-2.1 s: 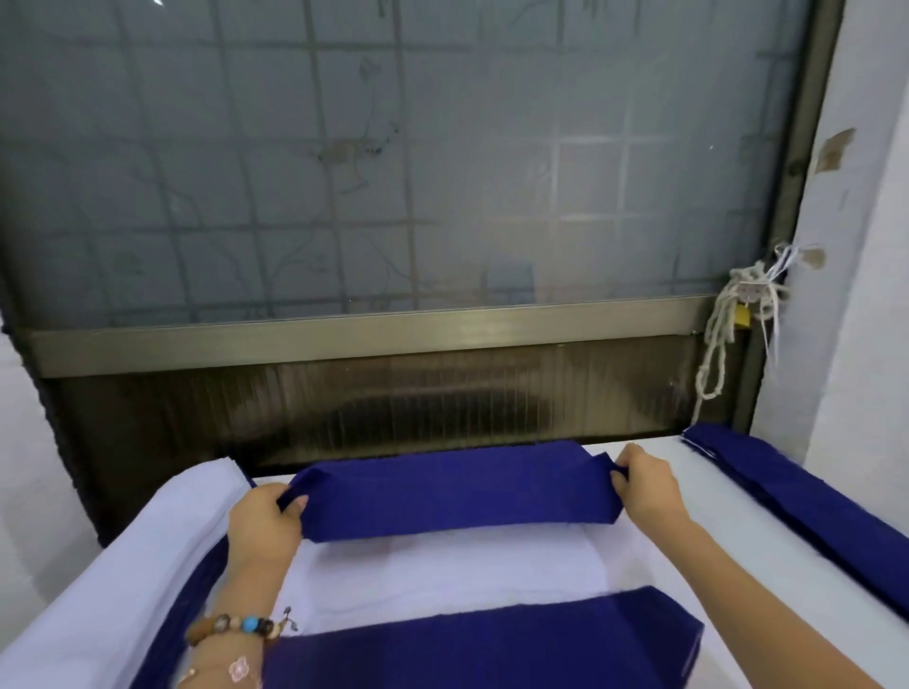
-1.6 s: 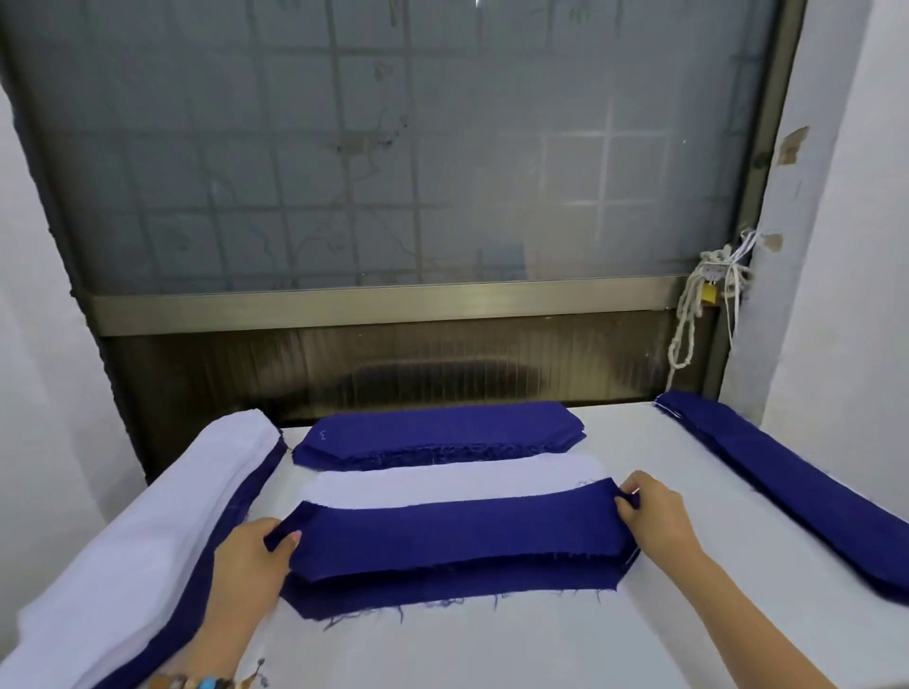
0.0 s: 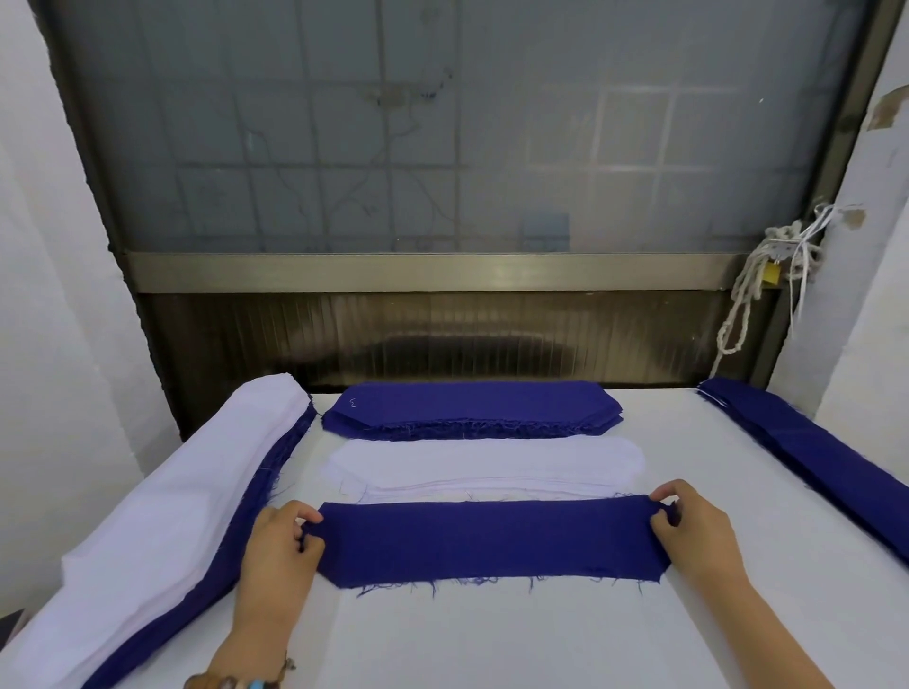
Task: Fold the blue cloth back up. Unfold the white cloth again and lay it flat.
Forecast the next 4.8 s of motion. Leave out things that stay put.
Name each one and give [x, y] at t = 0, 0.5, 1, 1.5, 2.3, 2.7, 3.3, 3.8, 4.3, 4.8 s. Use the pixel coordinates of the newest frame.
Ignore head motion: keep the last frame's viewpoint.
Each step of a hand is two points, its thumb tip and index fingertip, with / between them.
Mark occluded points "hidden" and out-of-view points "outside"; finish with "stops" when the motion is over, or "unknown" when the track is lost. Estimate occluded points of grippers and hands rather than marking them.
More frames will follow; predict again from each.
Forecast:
left hand: [307, 540]/[319, 525] [307, 535]/[341, 511] [340, 544]/[357, 540] [386, 493]/[397, 491] [467, 450]/[468, 442] [470, 442]/[465, 451] [473, 454]/[468, 453] [468, 448]/[464, 454] [449, 437]/[455, 424] [385, 449]/[385, 446]
right hand: [666, 521]/[655, 506] [665, 514]/[650, 505] [636, 516]/[633, 518] [573, 476]/[565, 475] [483, 452]/[491, 446] [480, 448]/[483, 444] [475, 454]/[479, 446] [474, 455]/[465, 438] [499, 450]/[499, 435] [588, 446]/[596, 438]

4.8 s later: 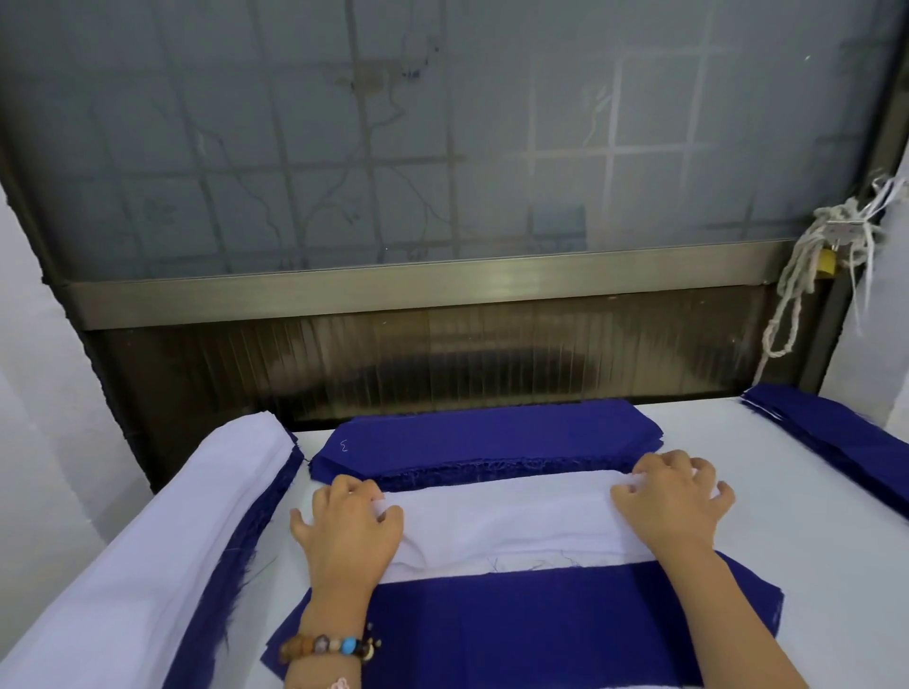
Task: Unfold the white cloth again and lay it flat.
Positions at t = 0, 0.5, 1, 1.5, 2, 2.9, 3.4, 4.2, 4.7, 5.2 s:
thin white fabric strip: [504, 517] [509, 508] [501, 516] [530, 514] [509, 606] [522, 631] stops
left hand: [385, 505]/[384, 500] [383, 471]/[377, 470] [339, 500]/[346, 510] [332, 481]/[338, 494] [302, 591]/[305, 603] [313, 600]/[304, 597] [313, 604]/[303, 577] [401, 540]/[414, 523] [487, 502]/[483, 496] [497, 497]/[484, 506]
right hand: [630, 485]/[638, 473] [668, 484]/[681, 486] [674, 479]/[681, 474] [735, 479]/[731, 462] [740, 540]/[720, 541] [734, 556]/[737, 562] [737, 562]/[743, 548] [605, 519]/[591, 505] [497, 499]/[508, 481] [503, 490]/[506, 488]

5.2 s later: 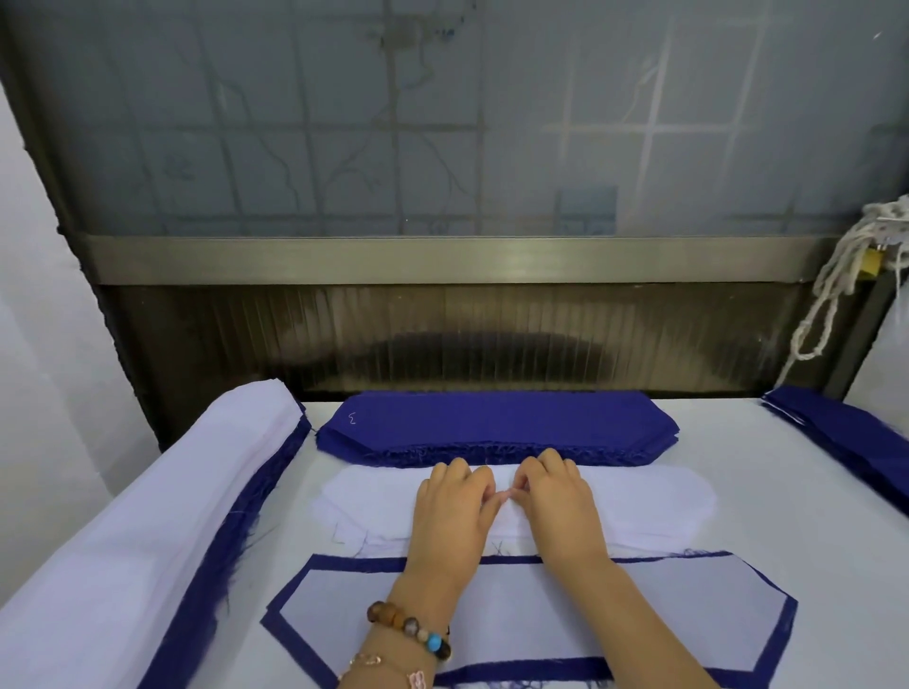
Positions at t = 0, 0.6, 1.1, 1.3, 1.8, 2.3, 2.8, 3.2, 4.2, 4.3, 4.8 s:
thin white fabric strip: [511, 506] [511, 505] [509, 505] [508, 505] [507, 501] [516, 503] [516, 500] [523, 500] [522, 591] stops
left hand: [505, 481]/[491, 489] [499, 486]/[489, 476] [493, 498]/[490, 475] [478, 495]/[474, 484] [448, 485]/[447, 467] [372, 484]/[375, 489] [353, 472]/[341, 481] [350, 465]/[342, 474] [315, 579]/[305, 575] [308, 588]/[301, 567] [292, 597]/[295, 562]
right hand: [511, 475]/[514, 472] [515, 473]/[511, 478] [511, 488]/[495, 448] [510, 496]/[494, 461] [546, 492]/[543, 462] [645, 489]/[662, 477] [677, 482]/[686, 478] [697, 480]/[715, 469] [750, 580]/[738, 567] [745, 575]/[742, 561] [754, 580]/[753, 561]

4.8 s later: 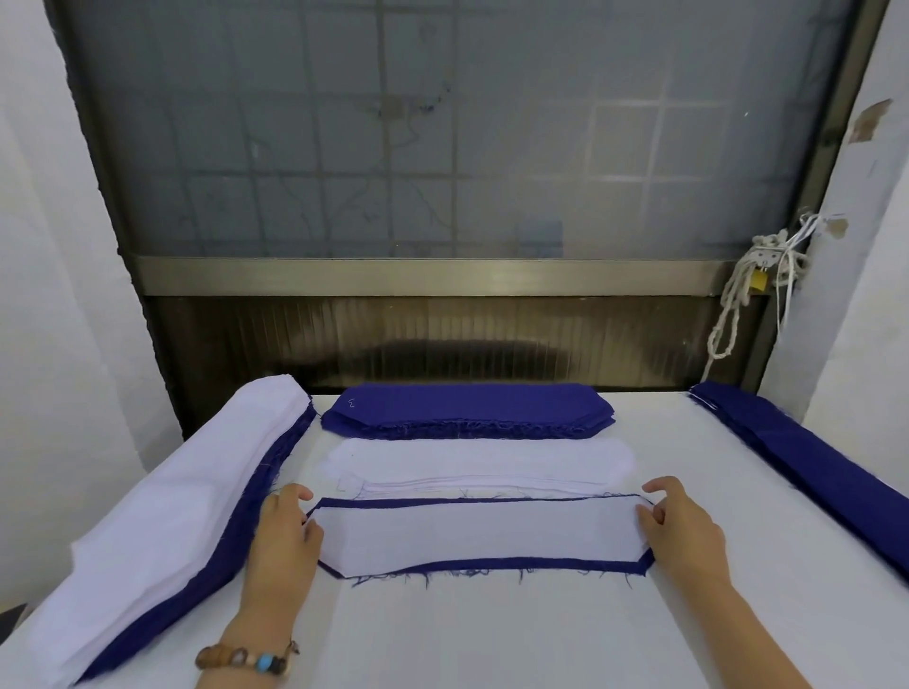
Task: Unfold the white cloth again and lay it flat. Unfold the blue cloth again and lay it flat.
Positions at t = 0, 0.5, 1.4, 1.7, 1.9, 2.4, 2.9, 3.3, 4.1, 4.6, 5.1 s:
left hand: [309, 524]/[311, 498] [322, 519]/[329, 501] [395, 450]/[383, 466] [439, 402]/[442, 384] [447, 396]/[447, 396] [447, 391]/[439, 382] [452, 390]/[446, 396] [454, 395]/[450, 382] [378, 391]/[374, 387] [360, 396]/[349, 399] [346, 386]/[340, 380]
right hand: [650, 509]/[651, 497] [647, 504]/[643, 493] [546, 445]/[539, 445] [477, 414]/[467, 396] [467, 397]/[464, 390] [463, 391]/[472, 383] [461, 394]/[466, 392] [462, 396]/[461, 384] [518, 390]/[520, 384] [580, 399]/[592, 401] [584, 380]/[587, 372]

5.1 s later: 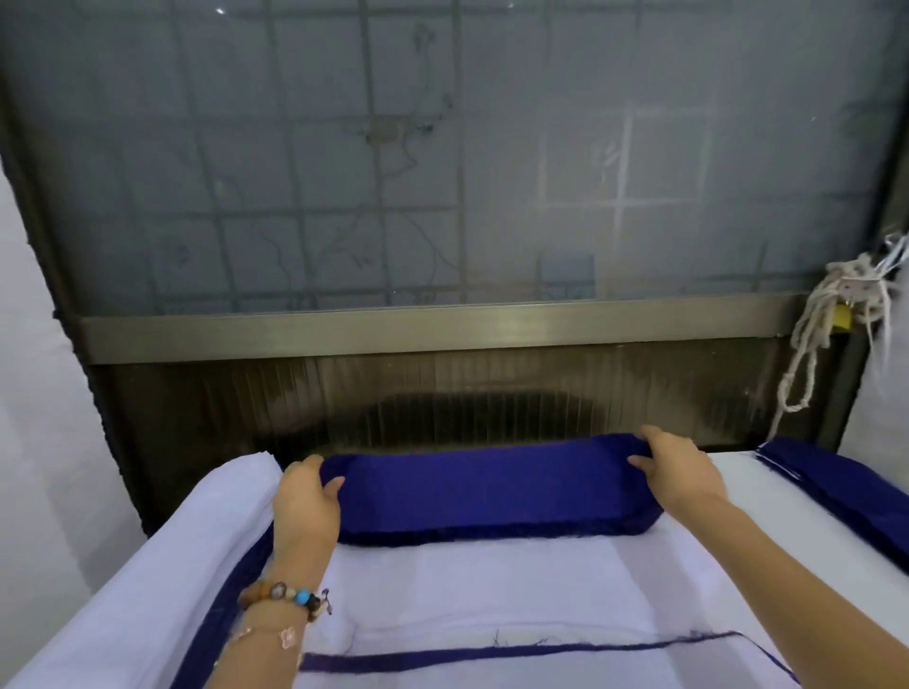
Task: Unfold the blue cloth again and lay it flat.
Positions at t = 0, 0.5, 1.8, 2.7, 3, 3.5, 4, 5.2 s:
blue fabric strip: [490, 487] [507, 610] [517, 679] [520, 673] [521, 668] [534, 688] stops
left hand: [333, 477]/[325, 468] [294, 621]/[287, 640] outside outside outside [433, 517]/[450, 479] [479, 469]/[470, 470] [481, 471]/[471, 468]
right hand: [635, 454]/[636, 442] [721, 589]/[732, 586] [769, 684]/[744, 657] [709, 688]/outside [699, 666]/[700, 682] [537, 519]/[524, 479] [493, 478]/[501, 478] [487, 469]/[492, 468]

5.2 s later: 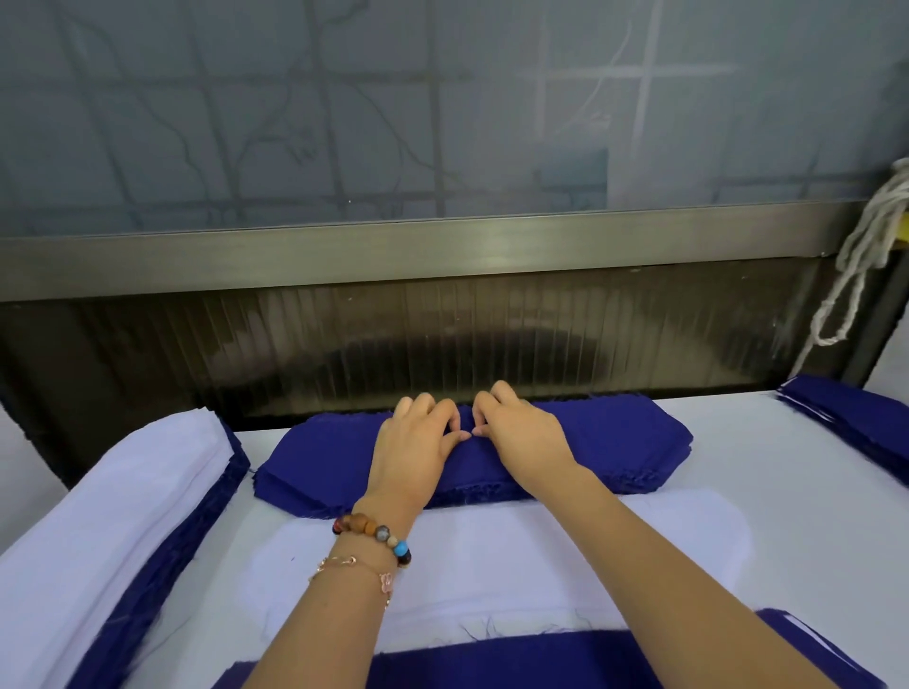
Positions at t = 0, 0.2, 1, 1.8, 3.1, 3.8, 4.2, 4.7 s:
blue fabric strip: [473, 446] [473, 445] [474, 445] [473, 442] outside outside outside outside
left hand: [466, 423]/[455, 420] [466, 426]/[458, 391] [467, 424]/[470, 407] [325, 437]/[294, 449] [204, 671]/outside outside/[203, 673] outside outside
right hand: [473, 421]/[480, 419] [475, 420]/[474, 409] [466, 426]/[470, 409] [609, 422]/[649, 412] [815, 642]/[848, 682] [790, 620]/[819, 655] [798, 634]/[816, 649] [842, 650]/[810, 626]

